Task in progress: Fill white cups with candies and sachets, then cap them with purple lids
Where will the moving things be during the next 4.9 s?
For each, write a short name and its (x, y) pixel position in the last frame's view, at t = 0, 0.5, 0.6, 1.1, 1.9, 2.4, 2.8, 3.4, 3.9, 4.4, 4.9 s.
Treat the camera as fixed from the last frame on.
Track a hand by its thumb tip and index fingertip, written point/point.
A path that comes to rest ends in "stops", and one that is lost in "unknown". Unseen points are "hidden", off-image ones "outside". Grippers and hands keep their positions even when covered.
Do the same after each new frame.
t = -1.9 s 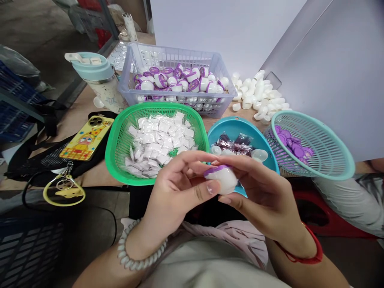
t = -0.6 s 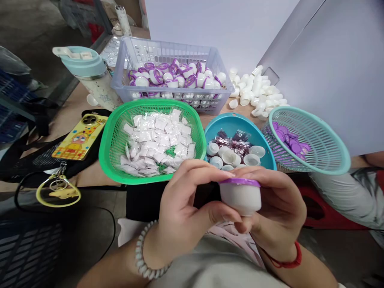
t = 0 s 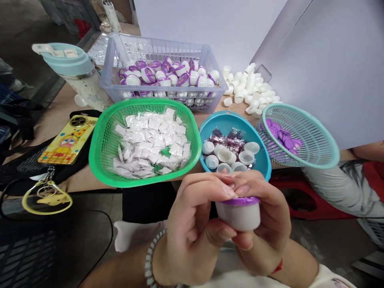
white cup with purple lid: (238, 213) (224, 186) (222, 179) (225, 195) (207, 194) hidden hidden hidden hidden hidden hidden
white plastic cup: (208, 147) (208, 147) (208, 147) (208, 147) (208, 147) (208, 147) (208, 147) (223, 141) (230, 143) (236, 145) (242, 147)
wrapped dark candy: hidden hidden hidden hidden hidden hidden hidden hidden (218, 136) (228, 135) (231, 146)
left hand: (240, 234)/(238, 197) (216, 193)/(214, 160) (221, 187)/(213, 165) (250, 241)/(221, 168) (241, 214)/(225, 170) (153, 151)/(148, 136) (155, 154)/(152, 146) (209, 144)/(213, 136) (154, 162)/(156, 156) (154, 154)/(149, 155) (221, 147)/(214, 148)
right hand: (237, 243)/(235, 195) (211, 208)/(229, 178) (212, 195)/(231, 162) (219, 212)/(225, 186) (208, 216)/(212, 190) (190, 58)/(189, 18) (219, 146)/(215, 137) (221, 119)/(211, 120) (222, 145)/(222, 145) (235, 138)/(231, 132) (226, 152)/(226, 148)

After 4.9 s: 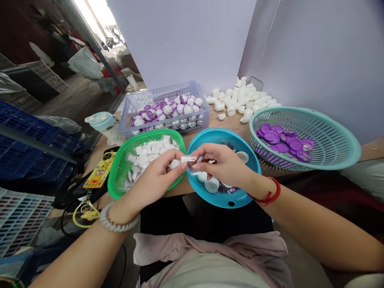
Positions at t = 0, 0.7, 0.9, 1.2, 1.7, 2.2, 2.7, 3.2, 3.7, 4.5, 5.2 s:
white plastic cup: (187, 162) (190, 171) (194, 172) (197, 174) (192, 177) (191, 172) (200, 167) (208, 176) (207, 170) (173, 99) hidden
white plastic cup: (200, 163) (200, 163) (200, 163) (200, 163) (200, 163) (200, 163) (200, 163) (200, 163) (200, 163) (200, 163) (180, 153)
purple lid: hidden hidden hidden hidden hidden (262, 132) (205, 153) (201, 168) (194, 159) (164, 93) hidden
wrapped dark candy: (197, 161) (191, 168) (197, 170) (201, 172) (196, 173) hidden hidden hidden hidden hidden hidden
white sachet: (188, 158) (188, 169) (194, 167) (200, 170) (193, 172) hidden hidden hidden hidden hidden hidden
left hand: (187, 163)/(187, 164) (195, 170)/(196, 165) (197, 177)/(198, 170) (200, 180)/(203, 175) (196, 179)/(193, 176) (194, 171)/(189, 171) (206, 167)/(194, 164) (211, 185)/(185, 162) (187, 182)/(190, 163) (145, 163)/(146, 152) (202, 164)/(201, 162)
right hand: (192, 166)/(195, 163) (193, 170)/(193, 174) (201, 172)/(197, 175) (204, 163)/(208, 155) (266, 148)/(257, 143) (269, 136)/(266, 133) (210, 161)/(201, 150) (196, 186)/(193, 167) (189, 193)/(195, 164) (165, 106)/(159, 88) (208, 156)/(212, 154)

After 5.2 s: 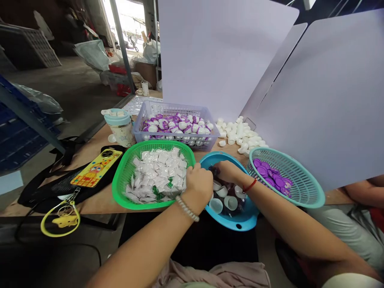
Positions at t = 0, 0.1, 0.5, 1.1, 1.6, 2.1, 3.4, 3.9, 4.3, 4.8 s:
white plastic cup: (193, 167) (191, 165) (181, 154) (68, 186) (173, 179) (183, 180) (188, 203) (178, 199) (188, 211) (198, 216)
purple lid: hidden hidden hidden hidden hidden hidden hidden hidden (260, 165) (206, 206)
white sachet: hidden hidden hidden hidden (163, 174) (186, 178) (195, 201) (183, 198) (190, 208) (199, 210)
wrapped dark candy: hidden hidden (212, 168) (198, 171) (167, 177) (188, 181) (194, 204) hidden hidden hidden
left hand: (211, 182)/(210, 180) (217, 181)/(214, 176) (187, 157)/(183, 154) (66, 191)/(111, 168) (175, 192)/(168, 165) (196, 190)/(186, 180) (199, 216)/(194, 214) (189, 214)/(182, 208) (197, 227)/(191, 216) (209, 232)/(194, 212)
right hand: (211, 175)/(214, 174) (212, 177)/(215, 176) (210, 168)/(209, 168) (175, 177)/(175, 182) (171, 172)/(178, 178) (191, 183)/(193, 181) unknown

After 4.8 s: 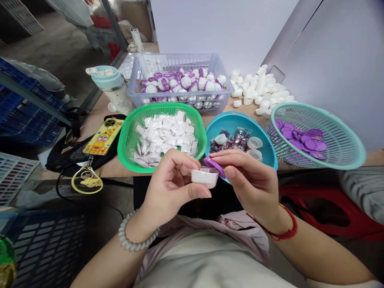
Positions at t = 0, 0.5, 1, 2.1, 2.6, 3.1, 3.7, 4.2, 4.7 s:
white plastic cup: (205, 178) (210, 171) (210, 157) (183, 55) hidden hidden hidden hidden hidden
purple lid: (214, 166) (212, 162) (209, 148) (178, 55) hidden hidden hidden hidden hidden
left hand: (217, 194)/(199, 173) (218, 184)/(201, 155) (203, 157)/(199, 148) (102, 109)/(99, 87) unknown
right hand: (220, 170)/(215, 163) (209, 187)/(213, 158) (213, 167)/(211, 141) (179, 60)/(180, 44) unknown

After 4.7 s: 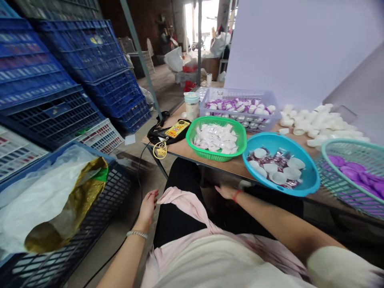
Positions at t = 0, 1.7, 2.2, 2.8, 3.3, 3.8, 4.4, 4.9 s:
right hand: (205, 198)/(203, 192) (270, 242)/(259, 231) (271, 200)/(288, 199) (266, 231)/(267, 215) (280, 210)/(278, 211) (250, 219)/(247, 210) (201, 205)/(204, 201) (199, 209)/(190, 205)

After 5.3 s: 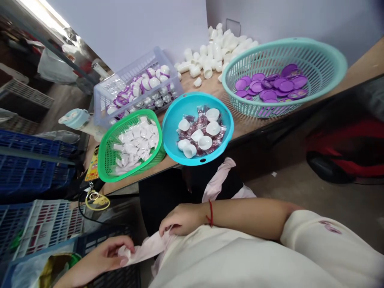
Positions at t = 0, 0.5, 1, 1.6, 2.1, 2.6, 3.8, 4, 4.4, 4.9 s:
left hand: (129, 256)/(131, 251) (113, 212)/(107, 219) (150, 193)/(152, 193) (214, 171)/(214, 174) (168, 198)/(164, 205) (181, 218)/(180, 217) (216, 179)/(210, 182) (209, 170)/(203, 174) (208, 170)/(206, 170) (240, 193)/(237, 192)
right hand: (170, 231)/(161, 237) (167, 208)/(155, 211) (203, 183)/(197, 182) (251, 143)/(251, 148) (239, 167)/(242, 168) (216, 203)/(221, 199) (238, 162)/(247, 167) (236, 153)/(244, 154) (231, 147)/(237, 148) (245, 166)/(250, 176)

